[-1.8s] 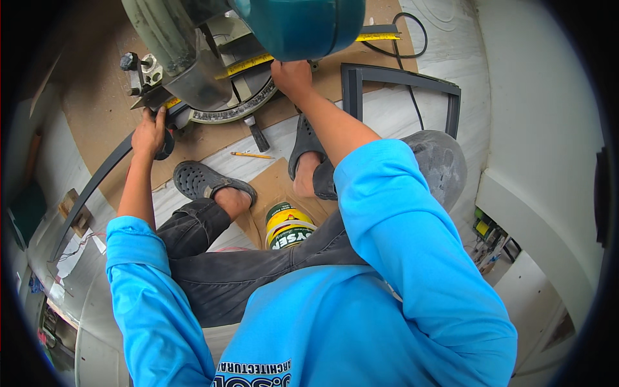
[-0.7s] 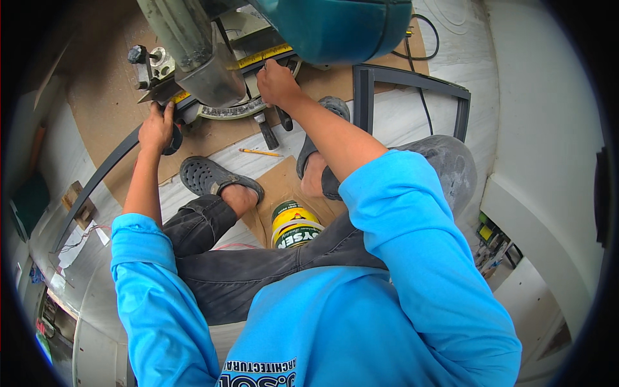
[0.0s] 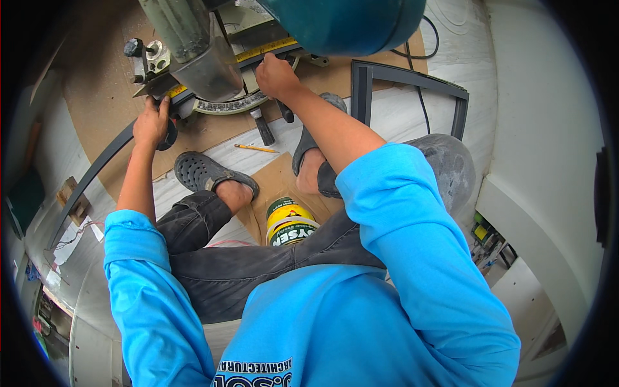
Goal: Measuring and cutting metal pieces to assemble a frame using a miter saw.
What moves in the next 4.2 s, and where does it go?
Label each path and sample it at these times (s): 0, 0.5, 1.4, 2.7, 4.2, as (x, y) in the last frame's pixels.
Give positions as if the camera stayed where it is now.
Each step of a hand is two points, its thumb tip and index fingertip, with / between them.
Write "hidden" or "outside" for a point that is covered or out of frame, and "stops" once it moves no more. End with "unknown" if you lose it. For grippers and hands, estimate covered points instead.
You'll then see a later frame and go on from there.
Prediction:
right hand: (259, 68)/(266, 69) (258, 69)/(266, 68) (269, 70)/(278, 67) (264, 77)/(268, 68) (270, 76)/(273, 67)

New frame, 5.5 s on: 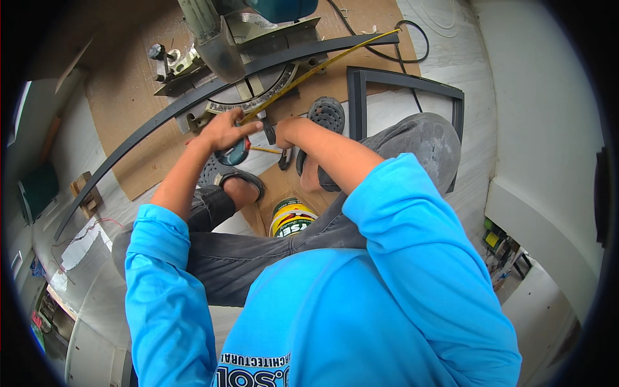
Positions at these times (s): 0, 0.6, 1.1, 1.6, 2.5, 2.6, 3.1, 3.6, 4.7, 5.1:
long dark gray metal profile: (169, 112) (171, 110) (155, 122) (156, 117) (241, 131) (246, 128) (223, 136) (210, 142) (208, 141) (215, 142)
teal tape measure with yellow blade: (233, 152) (268, 191) (262, 165) stops
black utility knife: (284, 157) (289, 145) stops
left hand: (261, 126)/(240, 119) (288, 182)/(265, 168) (291, 104)/(270, 71) (255, 101)/(234, 70) (224, 144)/(225, 119) (220, 146)/(221, 120) (206, 157)/(205, 130) (201, 158)/(197, 136) (197, 157)/(192, 135) (198, 164)/(191, 143)
right hand: (282, 143)/(282, 132) (386, 46)/(396, 45) (376, 44)/(392, 46) (381, 45)/(394, 44) (431, 106)/(447, 105) (435, 108)/(451, 106) (427, 111)/(444, 108) (426, 115)/(440, 109) (429, 115)/(443, 110) (422, 106)/(436, 103)

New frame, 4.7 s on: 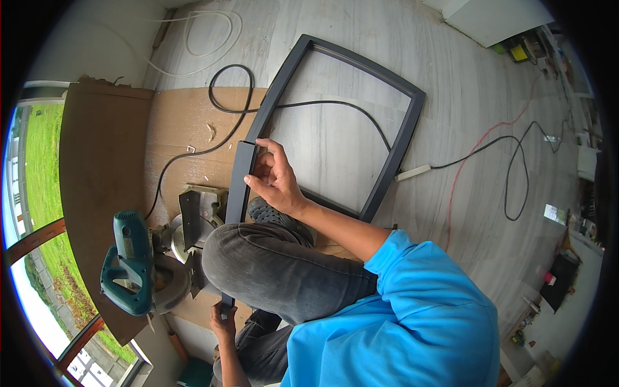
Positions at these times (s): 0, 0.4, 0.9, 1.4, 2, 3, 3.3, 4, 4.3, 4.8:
long dark gray metal profile: (226, 303) (227, 301) (211, 295) (214, 286) (211, 315) (211, 301) stops
teal and beige Makita miter saw: (150, 263) (150, 263) (150, 263) (150, 263) (150, 263) (150, 263) (156, 265) (185, 248) stops
left hand: (235, 309)/(222, 303) (237, 312)/(224, 308) (229, 292)/(212, 295) (221, 287)/(206, 288) (218, 285)/(206, 284) (210, 272)/(199, 271) (210, 273)/(200, 272) unknown
right hand: (249, 178)/(258, 142) (243, 177)/(249, 148) (222, 133)/(229, 113) (225, 124)/(229, 107) (205, 145)/(204, 133) (75, 217)/(79, 197) (115, 278)/(102, 254) (196, 264)/(182, 255) stops

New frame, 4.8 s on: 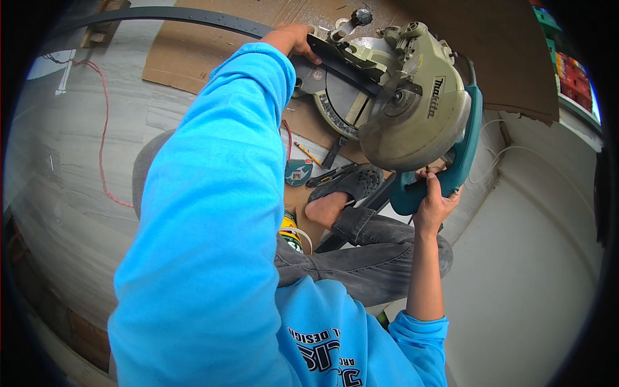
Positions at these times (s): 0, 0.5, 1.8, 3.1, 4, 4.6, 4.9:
long dark gray metal profile: (244, 27) (243, 28) (240, 25) (243, 29) (244, 29) (195, 32) (210, 23)
teal and beige Makita miter saw: (414, 106) (407, 105) (432, 107) (406, 107) (406, 105) (393, 97) (406, 106)
left hand: (316, 64)/(309, 34) (316, 62)/(309, 33) (327, 69)/(319, 41) (315, 64)/(308, 36) (317, 64)/(310, 37) (280, 57)/(284, 32) (294, 49)/(298, 37)
right hand: (431, 173)/(444, 164) (425, 172)/(439, 163) (501, 188)/(481, 168) (424, 171)/(439, 163) (425, 172)/(438, 165) (400, 159)/(417, 158) (403, 165)/(421, 164)

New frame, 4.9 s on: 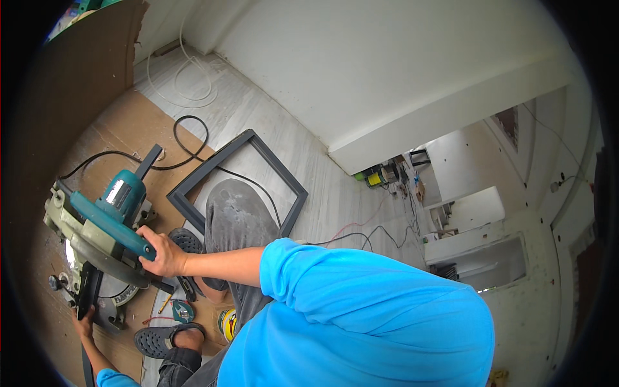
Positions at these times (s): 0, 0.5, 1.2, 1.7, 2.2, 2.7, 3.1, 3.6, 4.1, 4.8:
long dark gray metal profile: (87, 360) (81, 366) (98, 381) hidden hidden hidden hidden hidden hidden hidden
short dark gray metal channel: hidden hidden (142, 166) (135, 177) (293, 253) (286, 262) (330, 230) (345, 211) (339, 160) (265, 176)
dark gray rectangular metal frame: (242, 189) (242, 189) (242, 189) (242, 189) (242, 189) (242, 189) (264, 195) (280, 171) (206, 151) (151, 287)
teal and beige Makita miter saw: (102, 242) (103, 241) (81, 216) stops
left hand: (90, 302)/(81, 295) (86, 311)/(78, 303) (93, 352)/(81, 353) outside/(123, 383) (182, 341)/(165, 329) (206, 324)/(186, 314) (280, 219)/(257, 245) (287, 180)/(285, 179) (304, 335)/(305, 254) outside
right hand: (144, 254)/(141, 234) (140, 264)/(137, 244) (154, 121)/(154, 128) (143, 159)/(147, 162) (275, 228)/(289, 229) (275, 241)/(283, 244) (312, 211)/(316, 215) (331, 190)/(332, 191) (328, 175)/(325, 176) (263, 201)/(258, 183)

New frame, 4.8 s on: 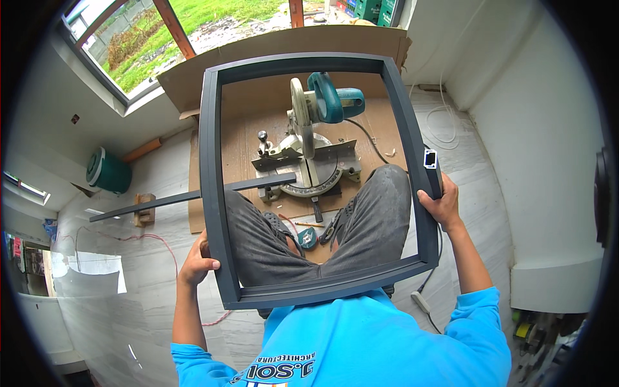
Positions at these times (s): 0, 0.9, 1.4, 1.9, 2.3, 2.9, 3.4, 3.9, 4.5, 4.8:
short dark gray metal channel: (434, 179) (383, 118) (345, 200) (346, 202) (423, 139) (297, 195) (285, 182) (308, 240) (330, 266) (345, 267)
short dark gray metal cover strip: hidden hidden hidden (272, 142) (178, 208) (245, 168) hidden hidden hidden (290, 202)
left hand: (217, 266)/(222, 228) (353, 180)/(337, 144) (292, 239)/(281, 230) (229, 197)/(222, 197) (188, 230)/(182, 235) (222, 210)/(216, 208) (227, 233)/(219, 219) (293, 248)/(301, 216) (328, 281)/(310, 268) (318, 283)/(306, 264)
right hand: (422, 193)/(428, 182) (433, 62)/(416, 57) (341, 207)/(335, 188) (371, 190)/(357, 173) (434, 129)/(408, 115) (342, 201)/(329, 185) (335, 195)/(326, 175) (328, 244)/(316, 235) (374, 265)/(366, 250) (361, 270)/(367, 258)

